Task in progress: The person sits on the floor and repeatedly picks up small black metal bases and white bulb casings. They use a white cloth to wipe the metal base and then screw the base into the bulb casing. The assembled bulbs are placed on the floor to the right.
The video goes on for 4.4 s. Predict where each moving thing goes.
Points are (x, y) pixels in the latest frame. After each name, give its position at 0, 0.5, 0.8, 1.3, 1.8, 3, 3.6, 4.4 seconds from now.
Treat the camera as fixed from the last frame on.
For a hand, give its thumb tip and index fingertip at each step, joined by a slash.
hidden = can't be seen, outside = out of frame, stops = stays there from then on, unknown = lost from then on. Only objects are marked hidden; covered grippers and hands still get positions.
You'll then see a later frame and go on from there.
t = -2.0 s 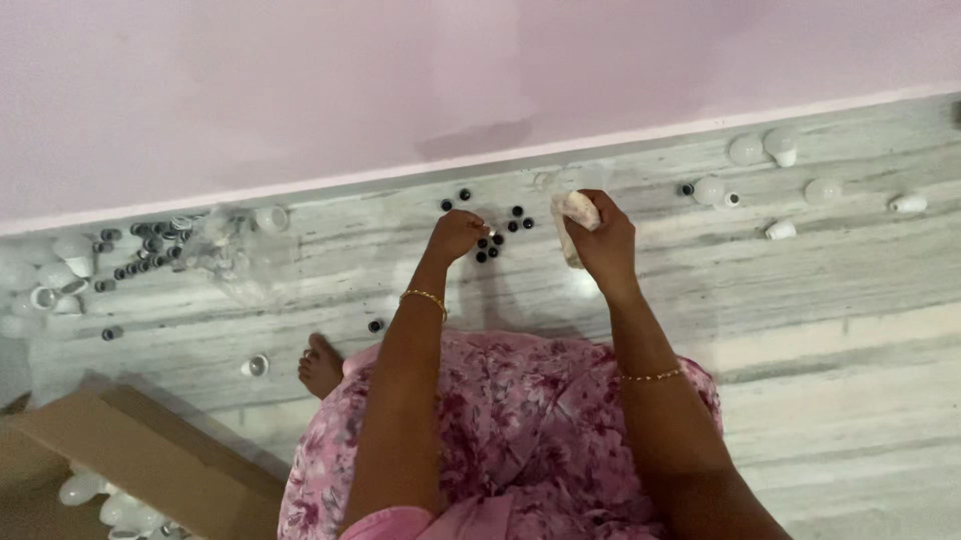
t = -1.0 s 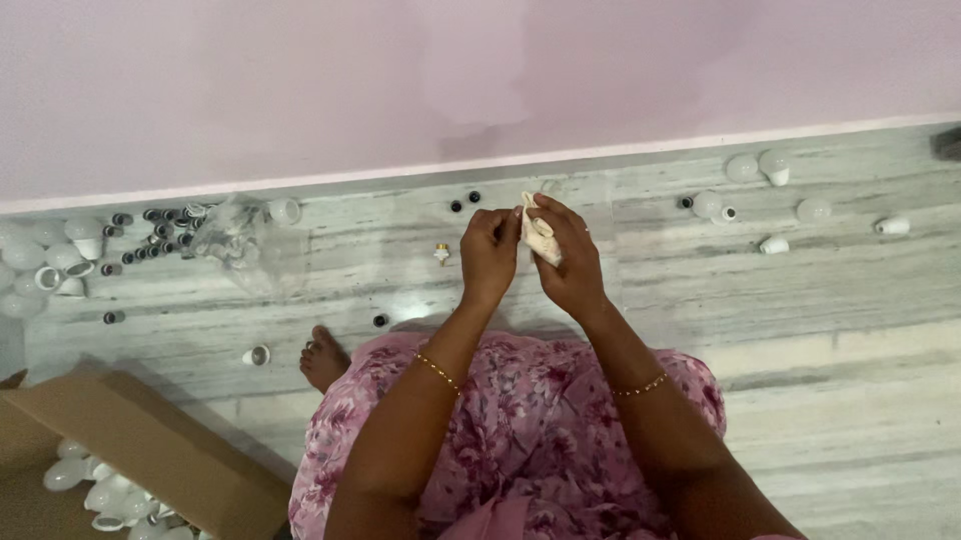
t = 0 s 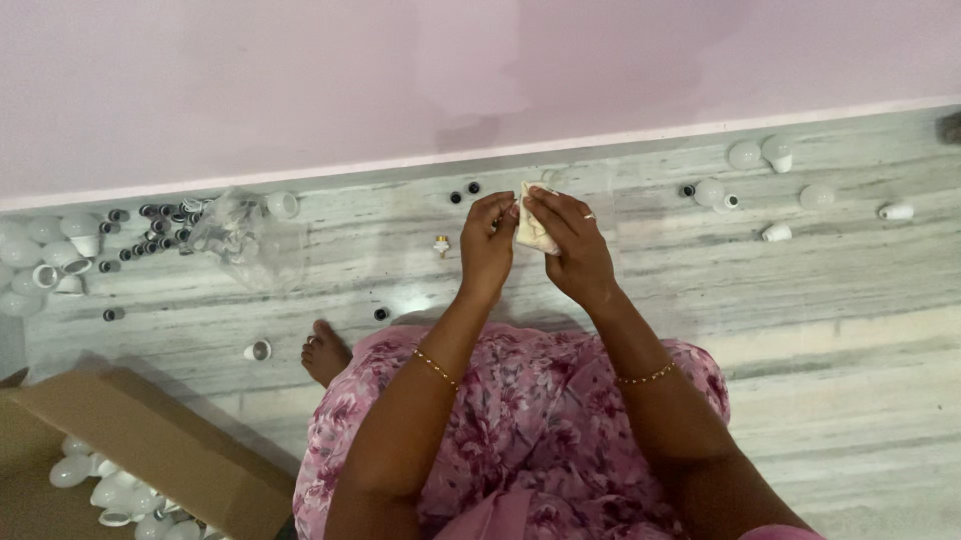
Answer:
white cloth: (533, 222) (532, 223) (557, 231) (553, 227) (564, 235) (570, 235) (562, 229) (558, 230)
black and silver bulb base: (512, 207) (528, 213) (538, 217) (535, 214) (548, 205) (545, 213) (520, 195) (524, 193)
left hand: (516, 208)/(518, 200) (517, 214)/(521, 205) (532, 219)/(535, 211) (529, 216)/(531, 207) (540, 218)/(545, 205) (546, 230)/(543, 224) (530, 209)/(527, 203) (533, 211)/(530, 201)
right hand: (551, 235)/(526, 199) (550, 241)/(523, 200) (552, 228)/(543, 196) (551, 232)/(542, 198) (556, 213)/(549, 204) (544, 238)/(546, 219) (563, 217)/(556, 208) (582, 188)/(550, 206)

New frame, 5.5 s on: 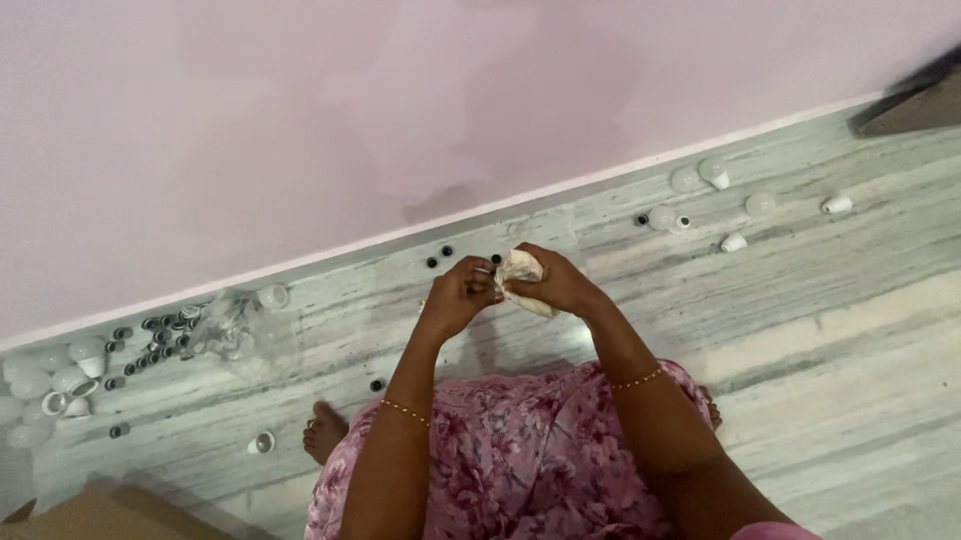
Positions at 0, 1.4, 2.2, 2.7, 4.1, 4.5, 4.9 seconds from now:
white cloth: (522, 279) (505, 285) (507, 285) (498, 282) (502, 279) (516, 269) (500, 284)
black and silver bulb base: (495, 280) (484, 266) (486, 265) (484, 260) hidden hidden hidden
black and silver bulb base: hidden (464, 303) (464, 303) (464, 303) (464, 303) (464, 303) (445, 319)
left hand: (501, 296)/(493, 269) (482, 262)/(484, 254) (482, 267)/(483, 257) (485, 263)/(484, 248) (300, 301)/(303, 306) (471, 339)/(460, 316) (458, 332)/(451, 321)
right hand: (506, 287)/(505, 261) (487, 279)/(494, 260) (490, 274)/(493, 263) (481, 277)/(485, 264) (497, 273)/(505, 248) (516, 268)/(509, 236) (499, 280)/(485, 267)

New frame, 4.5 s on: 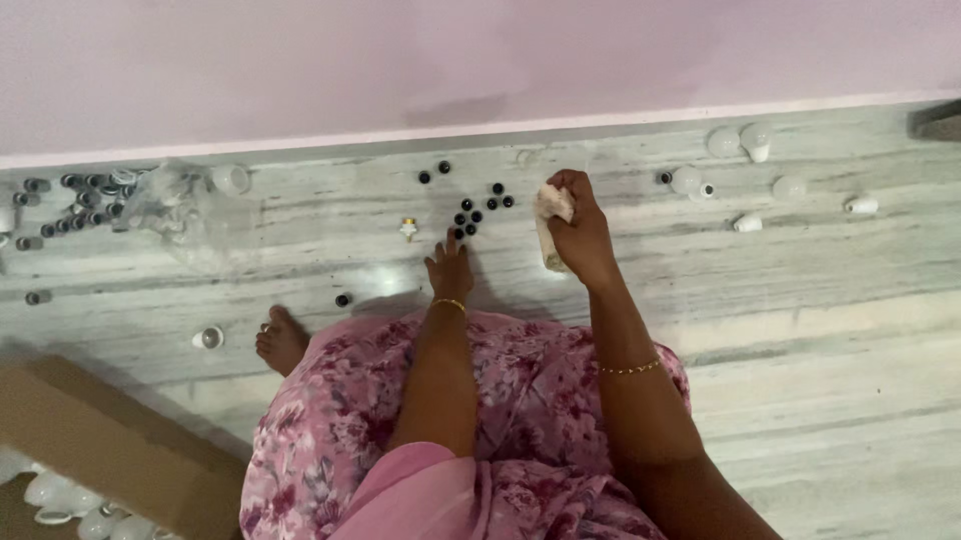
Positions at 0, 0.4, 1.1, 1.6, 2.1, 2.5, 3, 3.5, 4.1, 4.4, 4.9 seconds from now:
white cloth: (553, 219) (532, 233) (475, 336) (478, 357) (470, 359) (532, 217) (509, 214) (573, 195) (530, 213) (529, 218) (514, 213)
black and silver bulb base: (458, 233) (441, 248) (373, 204) (419, 145) (413, 138) (440, 234) (460, 218) (480, 201) (499, 199) (493, 188) hidden
left hand: (470, 275)/(461, 248) (457, 265)/(449, 252) (381, 196)/(378, 192) (434, 161)/(440, 152) (425, 140)/(426, 134) (449, 237)/(461, 225) (500, 221)/(492, 211) (491, 216)/(496, 187) (504, 218)/(505, 188) (503, 210)/(495, 187) (491, 214)/(495, 199)
right hand: (554, 218)/(551, 179) (532, 229)/(518, 211) (454, 265)/(439, 285) (443, 300)/(418, 316) (435, 312)/(411, 319) (537, 195)/(526, 175) (534, 197)/(538, 175) (576, 184)/(577, 171) (526, 219)/(529, 187) (533, 207)/(530, 186) (511, 231)/(516, 197)

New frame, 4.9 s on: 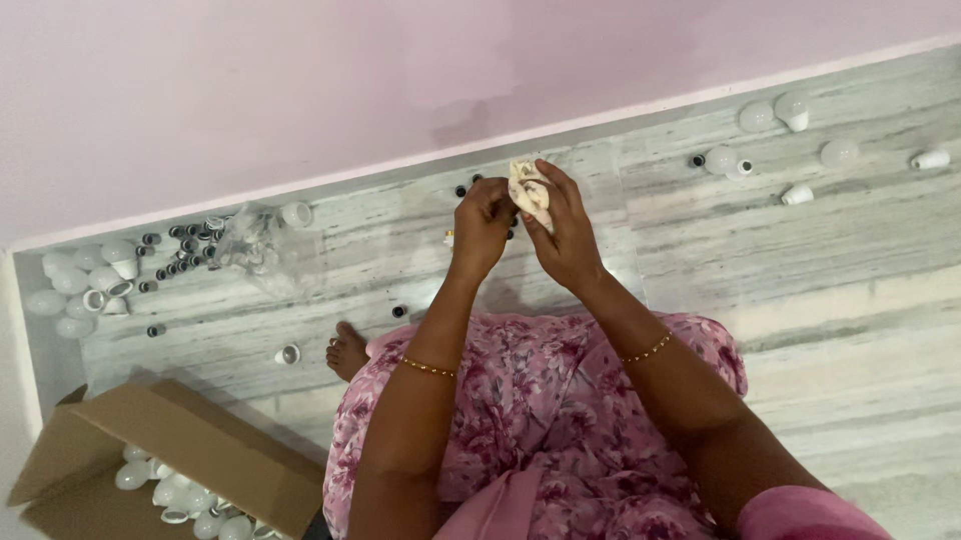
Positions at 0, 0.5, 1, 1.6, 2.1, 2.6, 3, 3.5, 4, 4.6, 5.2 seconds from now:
white cloth: (530, 192) (516, 199) (521, 195) (520, 193) (545, 219) (554, 196) (552, 211) (553, 202) (547, 203) (554, 200) (559, 199)
black and silver bulb base: hidden hidden hidden hidden (538, 192) (533, 199) (537, 195) (524, 179) (504, 176) (483, 179) (522, 197)
left hand: (515, 201)/(518, 187) (501, 200)/(510, 177) (504, 206)/(512, 190) (507, 205)/(512, 191) (531, 201)/(532, 188) (529, 204)/(530, 196) (524, 199)/(528, 193) (523, 198)/(527, 183) (511, 188)/(507, 184) (501, 184)/(491, 177) (522, 200)/(525, 184)
right hand: (529, 209)/(530, 176) (520, 223)/(519, 189) (523, 213)/(527, 177) (524, 212)/(526, 177) (554, 184)/(530, 188) (526, 211)/(539, 186) (532, 219)/(531, 205) (549, 199)/(541, 189) (546, 202)/(539, 187) (556, 199)/(546, 184) (542, 211)/(546, 184)

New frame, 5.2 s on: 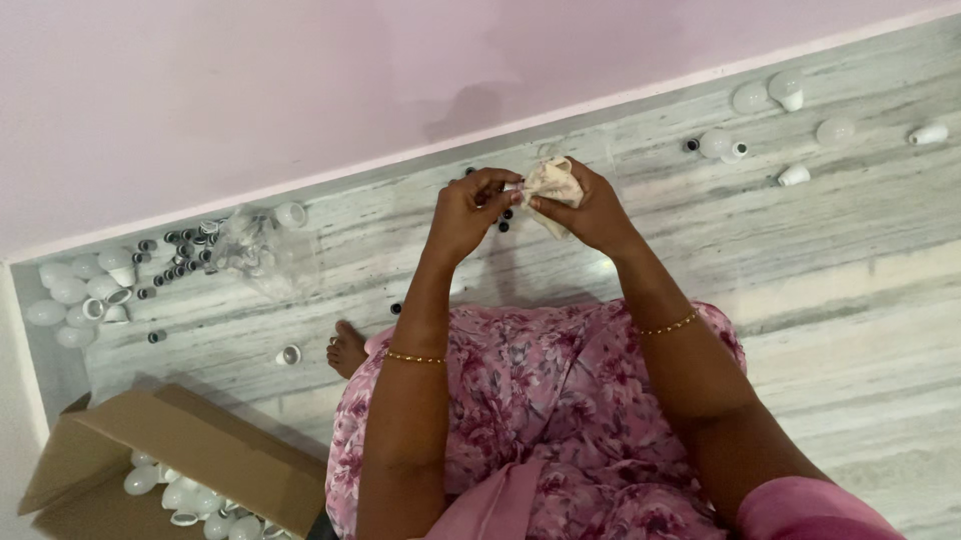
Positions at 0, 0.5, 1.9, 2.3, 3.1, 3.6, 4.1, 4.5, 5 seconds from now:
white cloth: (551, 192) (541, 198) (554, 189) (552, 188) (554, 212) (566, 181) (559, 184) (565, 174) (579, 173)
left hand: (513, 194)/(516, 178) (514, 198)/(519, 173) (512, 188)/(514, 170) (516, 189)/(517, 166) (487, 179)/(486, 156) (125, 498)/(109, 499) (225, 292)/(234, 277) (513, 246)/(512, 239) (504, 254)/(506, 236)
right hand: (534, 204)/(538, 177) (530, 199)/(526, 185) (534, 199)/(536, 177) (535, 197)/(534, 177) (550, 198)/(533, 201) (560, 170)/(554, 180) (551, 175)/(547, 171) (558, 174)/(570, 147) (572, 167)/(579, 149)

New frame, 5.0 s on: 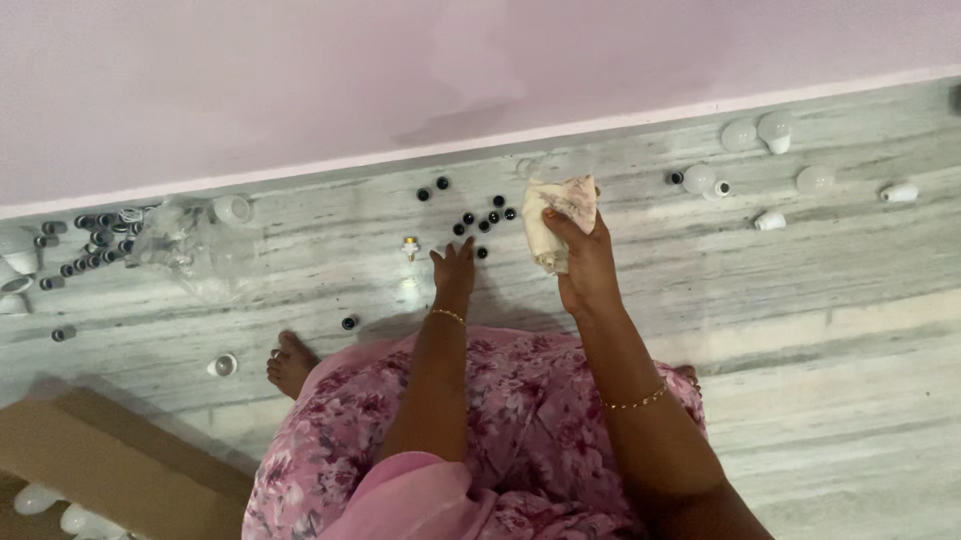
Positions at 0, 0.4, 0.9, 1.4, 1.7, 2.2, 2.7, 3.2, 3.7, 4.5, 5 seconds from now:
white cloth: (557, 219) (562, 215) (572, 215) (513, 231) (497, 249) (509, 240) (517, 245) (508, 245) (487, 247) (509, 247) (516, 240)
black and silver bulb base: (482, 252) (477, 243) (469, 230) (478, 249) (467, 225) (487, 239) (493, 235) (487, 235) (486, 232) (485, 228) (496, 223)
left hand: (466, 269)/(470, 249) (482, 280)/(485, 265) (477, 239)/(476, 232) (486, 269)/(483, 219) (471, 242)/(460, 217) (495, 258)/(482, 239) (498, 252)/(486, 237) (491, 249)/(482, 230) (479, 246)/(478, 223) (491, 243)/(483, 218) (491, 248)/(493, 217)
right hand: (550, 214)/(558, 191) (554, 212)/(559, 194) (565, 211)/(568, 191) (509, 236)/(514, 212) (489, 256)/(494, 222) (504, 232)/(511, 201) (517, 231)/(506, 210) (508, 242)/(496, 216) (483, 261)/(478, 230) (508, 233)/(500, 208) (493, 236)/(496, 212)

